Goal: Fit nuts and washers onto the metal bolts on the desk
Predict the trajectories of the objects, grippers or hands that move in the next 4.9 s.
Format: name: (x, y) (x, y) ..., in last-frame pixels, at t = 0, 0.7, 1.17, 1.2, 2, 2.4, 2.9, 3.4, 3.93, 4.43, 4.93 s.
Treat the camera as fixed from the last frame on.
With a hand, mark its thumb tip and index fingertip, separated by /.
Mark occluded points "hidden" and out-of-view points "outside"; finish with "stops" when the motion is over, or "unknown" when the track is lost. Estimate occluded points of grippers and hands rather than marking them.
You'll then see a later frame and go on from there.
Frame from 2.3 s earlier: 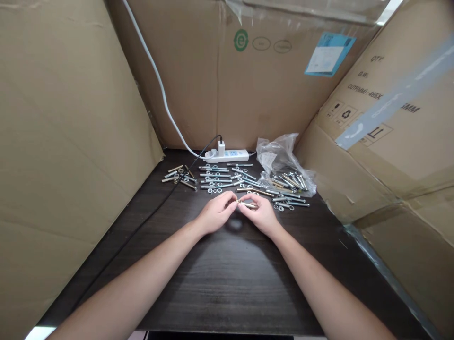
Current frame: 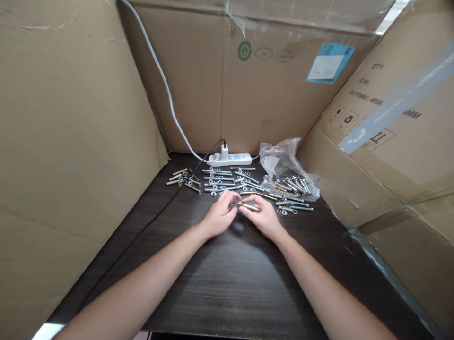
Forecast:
gold bolt: (249, 206) (248, 207) (248, 207) (248, 207) (249, 208) (249, 209) (249, 208) (250, 207) (247, 210) (246, 209) (267, 188)
left hand: (236, 206)/(241, 203) (232, 200)/(233, 202) (233, 205)/(236, 204) (234, 203)/(236, 206) (239, 206)/(238, 209) (240, 205)/(236, 212) (240, 205)/(239, 210) (240, 207)/(239, 209) (243, 212)/(246, 210) (241, 212)/(245, 209) (237, 204)/(240, 196)
right hand: (241, 210)/(242, 205) (240, 210)/(243, 205) (240, 211)/(242, 206) (240, 211)/(242, 206) (239, 211)/(241, 207) (239, 211)/(241, 207) (239, 211)/(241, 207) (242, 209)/(240, 209) (247, 209)/(247, 218) (248, 206)/(248, 216) (268, 192)/(266, 189)

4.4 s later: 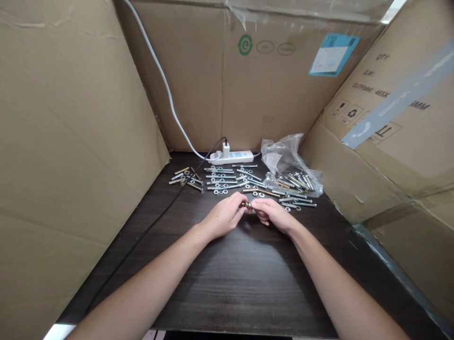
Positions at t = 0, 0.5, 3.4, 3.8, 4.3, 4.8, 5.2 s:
gold bolt: (250, 206) (270, 184) hidden hidden hidden hidden hidden
gold bolt: (250, 190) (250, 190) (250, 190) (250, 190) (254, 189) (245, 197) (242, 201)
left hand: (245, 209)/(249, 206) (241, 201)/(243, 194) (236, 206)/(242, 205) (238, 202)/(242, 197) (245, 193)/(244, 192) (237, 196)/(236, 196) (245, 204)/(244, 203)
right hand: (252, 203)/(252, 213) (272, 188)/(269, 186) (306, 175)/(303, 167) (278, 192)/(274, 192) (271, 194)/(268, 194) (258, 200)/(254, 198) (247, 208)/(242, 204)

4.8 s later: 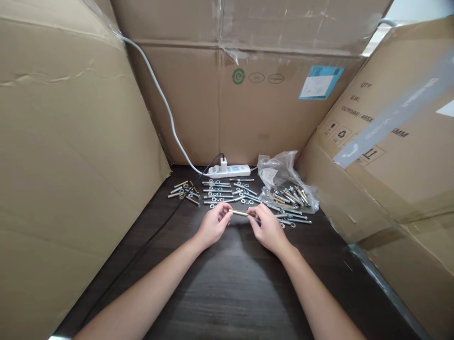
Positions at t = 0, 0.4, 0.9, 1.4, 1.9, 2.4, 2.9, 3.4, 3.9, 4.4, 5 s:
gold bolt: (240, 213) (236, 218) (235, 218) (224, 210) (232, 215) (233, 219) (236, 220) (234, 218) (231, 214) (236, 220) (235, 221)
flat metal washer: (256, 210) (256, 210) (256, 210) (256, 209) (255, 211) (249, 215) (240, 221) (235, 219) hidden hidden hidden
flat metal washer: (250, 209) (250, 209) (250, 209) (250, 209) (250, 209) (250, 209) (250, 209) (250, 209) (250, 210) (241, 221) (239, 222)
left hand: (232, 213)/(231, 212) (239, 221)/(239, 220) (236, 217)/(238, 218) (228, 205)/(229, 211) (233, 216)/(234, 223) (236, 220)/(236, 226) (237, 221)/(237, 227) (233, 219)/(239, 220) (232, 216)/(235, 220) (237, 226)/(238, 227) (239, 226)/(239, 227)
right hand: (252, 217)/(248, 215) (241, 225)/(236, 220) (239, 225)/(234, 225) (258, 214)/(257, 209) (256, 216)/(257, 213) (253, 219)/(256, 218) (245, 222)/(243, 223) (242, 224)/(236, 220) (253, 212)/(252, 208) (245, 225)/(241, 219) (243, 223)/(240, 222)

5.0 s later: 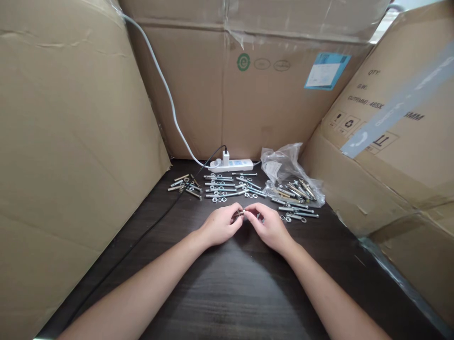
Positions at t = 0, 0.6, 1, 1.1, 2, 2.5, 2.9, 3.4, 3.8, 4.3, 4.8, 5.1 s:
right hand: (247, 214)/(244, 214) (248, 217)/(248, 220) (247, 213)/(253, 226) (247, 214)/(249, 223) (247, 214)/(246, 217) (248, 216)/(245, 215) (249, 213)/(250, 222) (249, 215)/(250, 222) (248, 219)/(245, 215) (249, 219)/(243, 211) (253, 211)/(254, 223) (249, 219)/(247, 216)

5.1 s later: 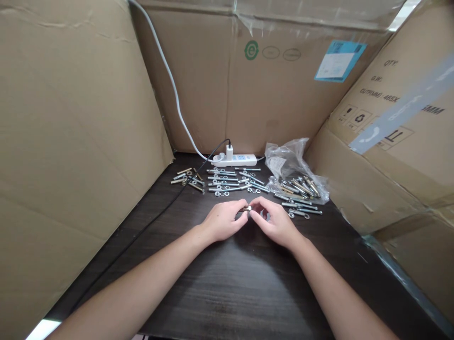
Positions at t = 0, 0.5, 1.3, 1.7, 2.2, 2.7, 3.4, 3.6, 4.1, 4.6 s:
gold bolt: (245, 209) (247, 212) (246, 212) (246, 211) (248, 209) (250, 202) (249, 200) (251, 198) (289, 184) (287, 186)
small metal nut: (250, 208) (252, 211) hidden hidden hidden (261, 202) hidden hidden hidden hidden
left hand: (247, 213)/(246, 216) (248, 217)/(247, 219) (248, 217)/(246, 219) (247, 216)/(245, 218) (251, 217)/(249, 215) (239, 198)/(234, 210) (251, 214)/(250, 218) (251, 215)/(252, 218) (248, 216)/(246, 223) (238, 208)/(238, 213)
right hand: (252, 213)/(249, 210) (253, 207)/(254, 219) (251, 209)/(254, 223) (250, 212)/(252, 219) (252, 206)/(258, 219) (263, 197)/(265, 211) (249, 206)/(248, 206) (251, 205)/(251, 206) (289, 188)/(290, 189) (290, 187)/(292, 190)

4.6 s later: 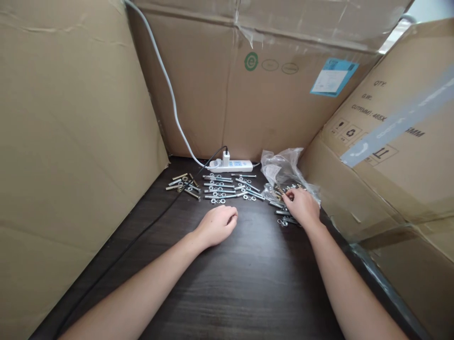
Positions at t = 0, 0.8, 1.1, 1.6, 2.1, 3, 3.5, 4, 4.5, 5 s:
left hand: (235, 217)/(235, 222) (214, 198)/(217, 199) (210, 200)/(214, 198) (209, 200)/(211, 198) (213, 198)/(216, 197) (224, 200)/(226, 199) (218, 197)/(221, 195) (219, 204)/(224, 202) (224, 205)/(225, 203) (226, 198)/(226, 201)
right hand: (285, 196)/(286, 198) (240, 203)/(236, 200) (239, 203)/(237, 200) (235, 201)/(232, 197) (235, 198)/(233, 197) (229, 203)/(226, 198) (235, 200)/(231, 196) unknown

